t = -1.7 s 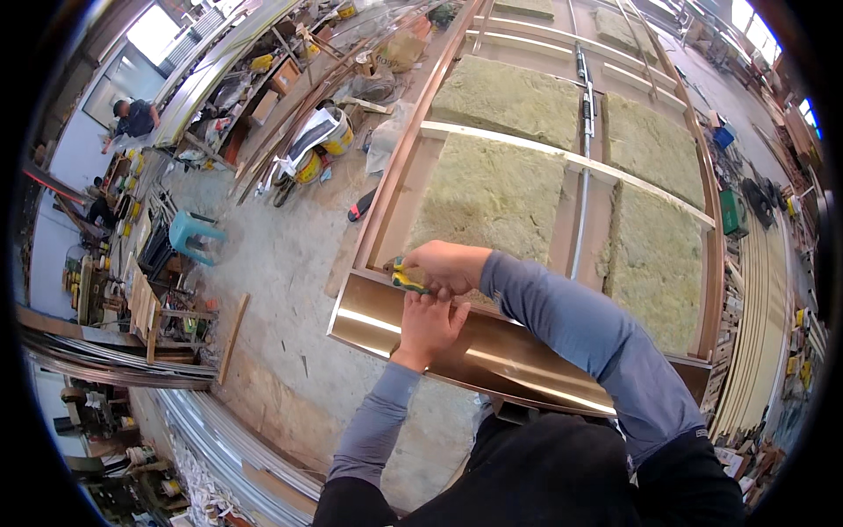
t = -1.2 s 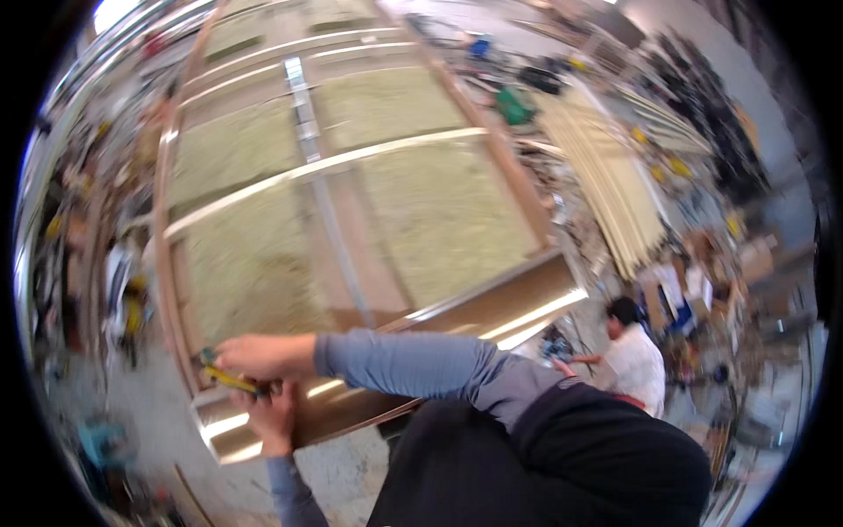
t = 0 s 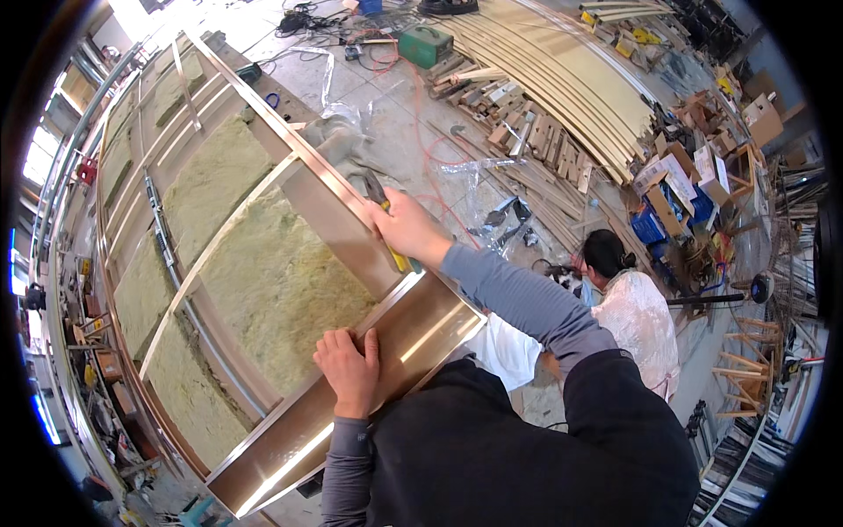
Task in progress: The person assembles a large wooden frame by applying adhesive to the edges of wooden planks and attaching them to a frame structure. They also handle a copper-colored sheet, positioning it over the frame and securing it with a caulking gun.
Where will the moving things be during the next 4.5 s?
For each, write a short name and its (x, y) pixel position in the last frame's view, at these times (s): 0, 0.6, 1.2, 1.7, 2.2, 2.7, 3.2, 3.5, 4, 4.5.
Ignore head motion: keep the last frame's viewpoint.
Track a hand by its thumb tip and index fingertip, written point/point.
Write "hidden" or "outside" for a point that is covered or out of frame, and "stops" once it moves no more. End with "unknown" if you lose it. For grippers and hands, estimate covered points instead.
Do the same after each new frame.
yellow-and-green-handled pliers: (385, 217) (456, 236) (525, 359) (499, 334) (486, 333) (502, 312) (509, 313) (495, 292) (484, 290) (491, 293)
left hand: (371, 333)/(354, 338) (372, 332)/(359, 326) (402, 268)/(402, 271) (412, 271)/(413, 286) (406, 270)/(405, 288) (411, 275)/(404, 294) (411, 278)/(400, 295) (418, 303)/(407, 285) (315, 423)/(288, 412) (320, 433)/(288, 421)
right hand: (368, 208)/(376, 215) (446, 238)/(445, 225) (530, 346)/(526, 346) (500, 320)/(499, 320) (491, 314)/(487, 314) (496, 307)/(499, 300) (502, 304)/(504, 299) (479, 297)/(490, 283) (468, 309)/(481, 294) (477, 316)/(490, 293)

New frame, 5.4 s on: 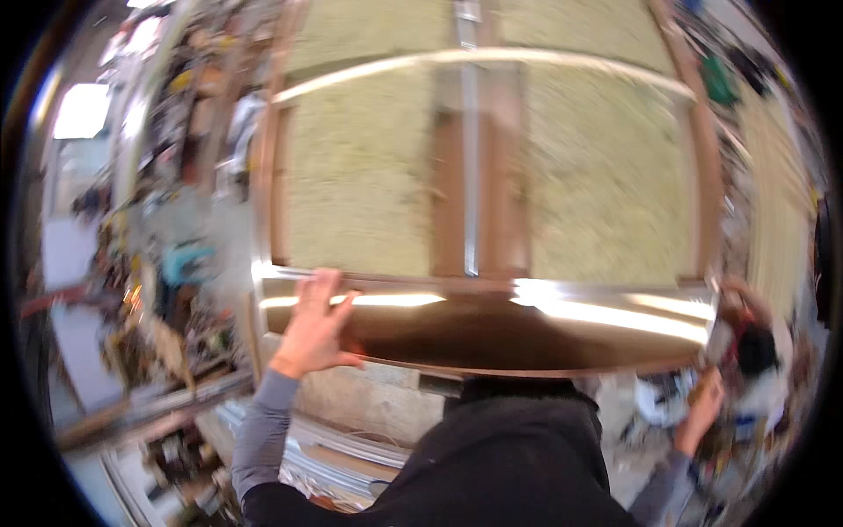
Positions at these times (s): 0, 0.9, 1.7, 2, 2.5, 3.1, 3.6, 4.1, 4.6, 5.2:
yellow-and-green-handled pliers: (701, 386) (509, 336) hidden hidden hidden hidden hidden hidden hidden hidden
left hand: (364, 363)/(359, 289) (477, 349)/(534, 300) (512, 359)/(544, 294) (505, 355)/(542, 297) (543, 502)/(573, 501) outside (406, 369)/(406, 362) (408, 356)/(405, 354) (432, 338)/(436, 327) (448, 368)/(451, 354)
right hand: (712, 374)/(702, 376) (498, 346)/(507, 339) (525, 236)/(544, 223) (540, 297)/(555, 296) (566, 400)/(573, 394) (523, 457)/(521, 457) (590, 431)/(603, 422) (481, 450)/(481, 453) (496, 457)/(497, 456) (521, 456)/(518, 452)

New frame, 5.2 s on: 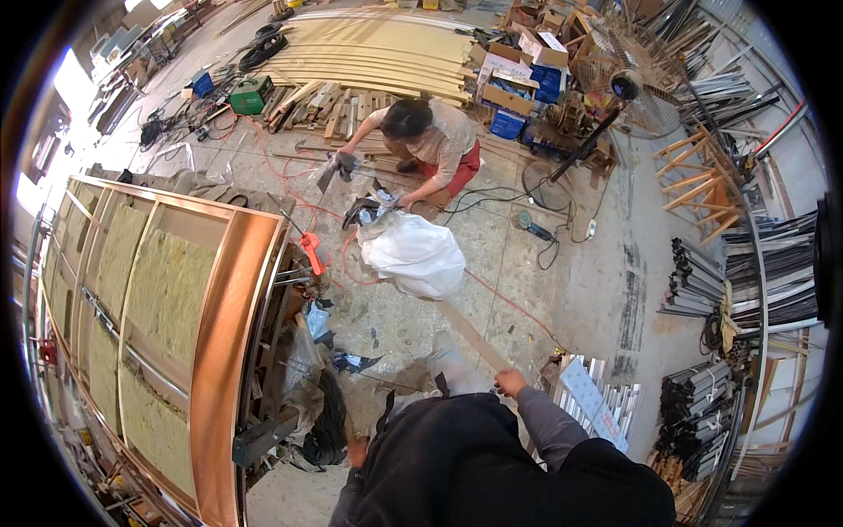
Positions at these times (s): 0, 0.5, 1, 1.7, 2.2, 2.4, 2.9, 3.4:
left hand: (363, 437)/(356, 429) (345, 423)/(337, 418) (354, 433)/(349, 428) (360, 438)/(354, 431) (379, 420)/(366, 416) (381, 421)/(368, 418) (388, 472)/(379, 469) (387, 492)/(386, 489)
right hand: (495, 377)/(493, 379) (495, 388)/(493, 392) (491, 385)/(490, 391) (497, 358)/(496, 359) (512, 369)/(510, 371) (511, 346)/(508, 344) (512, 375)/(509, 375) (518, 412)/(517, 410)

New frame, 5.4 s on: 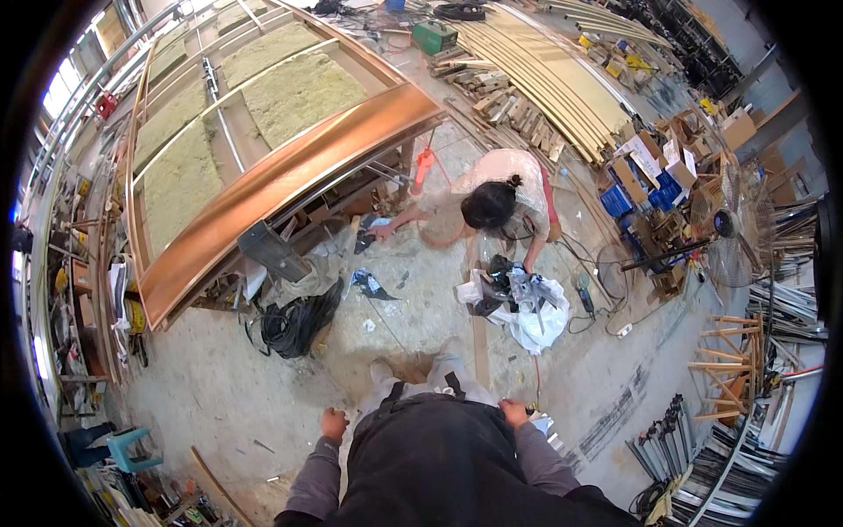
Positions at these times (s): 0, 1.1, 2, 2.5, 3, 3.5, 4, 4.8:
cigarette: hidden hidden hidden hidden hidden hidden (502, 152) (360, 57)
left hand: (342, 412)/(336, 407) (343, 415)/(342, 415) (339, 387)/(337, 384) (366, 360)/(359, 351) (370, 365)/(358, 360) (399, 279)/(397, 272) (515, 161)/(508, 154) (374, 56)/(354, 49)
right hand: (498, 404)/(497, 406) (502, 408)/(501, 407) (509, 412)/(505, 413) (514, 411)/(511, 410) (555, 350)/(548, 349) (535, 337)/(530, 341) (550, 252)/(546, 255) (533, 81)/(534, 84)

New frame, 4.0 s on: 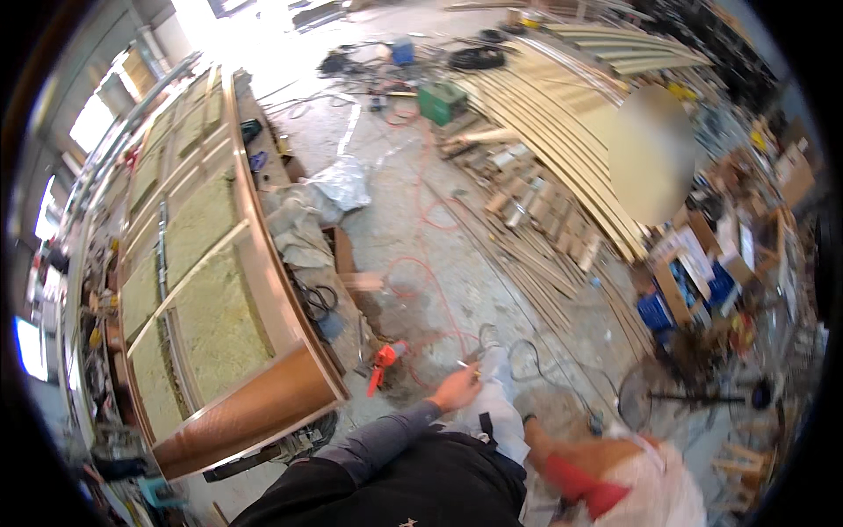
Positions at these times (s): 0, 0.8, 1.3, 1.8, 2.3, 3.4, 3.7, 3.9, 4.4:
cigarette: (466, 368) (254, 283) (255, 288) (254, 302) (261, 307) (249, 86) (277, 60) (320, 48) hidden
left hand: (479, 385)/(477, 365) (277, 265)/(247, 266) (271, 263)/(244, 274) (261, 273)/(242, 295) (265, 277)/(250, 302) (265, 59)/(242, 77) (283, 17)/(267, 24) (321, 38)/(320, 41) (389, 224)/(372, 252)
right hand: (527, 450)/(522, 452) (550, 183)/(551, 188) (449, 164)/(455, 168) (342, 159)/(338, 164) (231, 194)/(225, 195) (294, 188)/(285, 190) (339, 184)/(336, 189) (338, 174)/(337, 176) (407, 162)/(411, 165)

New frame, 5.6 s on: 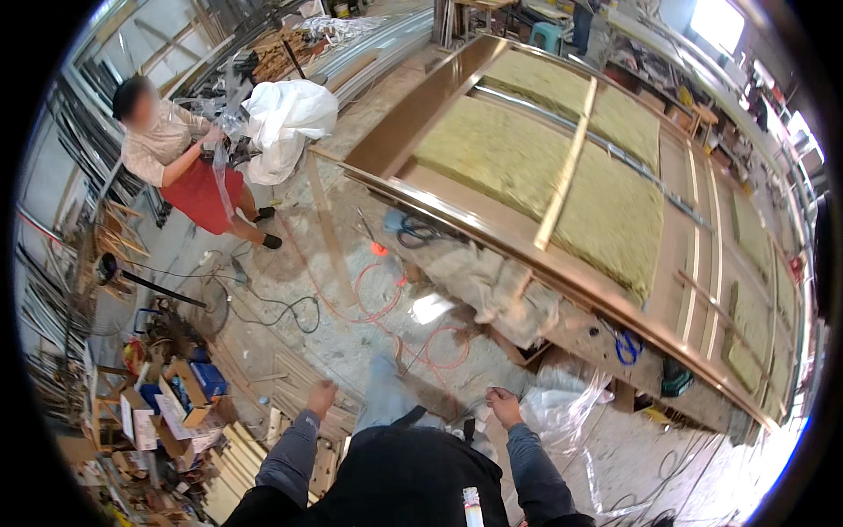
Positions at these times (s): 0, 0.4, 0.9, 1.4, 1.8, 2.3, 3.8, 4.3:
orange caulking gun with clear barrel: (379, 250) (379, 250) (354, 245) (286, 288) (397, 314) (583, 315) (650, 210) (633, 244)
left hand: (338, 386)/(336, 383) (360, 248)/(359, 237) (351, 240)/(354, 241) (338, 252)/(345, 243) (481, 489)/(509, 472) (543, 236)/(548, 242) (605, 154)/(608, 162) (589, 184)/(595, 191)
right hand: (490, 391)/(488, 391) (463, 379)/(468, 378) (453, 420)/(458, 425) (304, 320)/(315, 307) (434, 344)/(438, 309) (669, 417)/(638, 377) (710, 228)/(697, 232) (711, 276)/(701, 269)

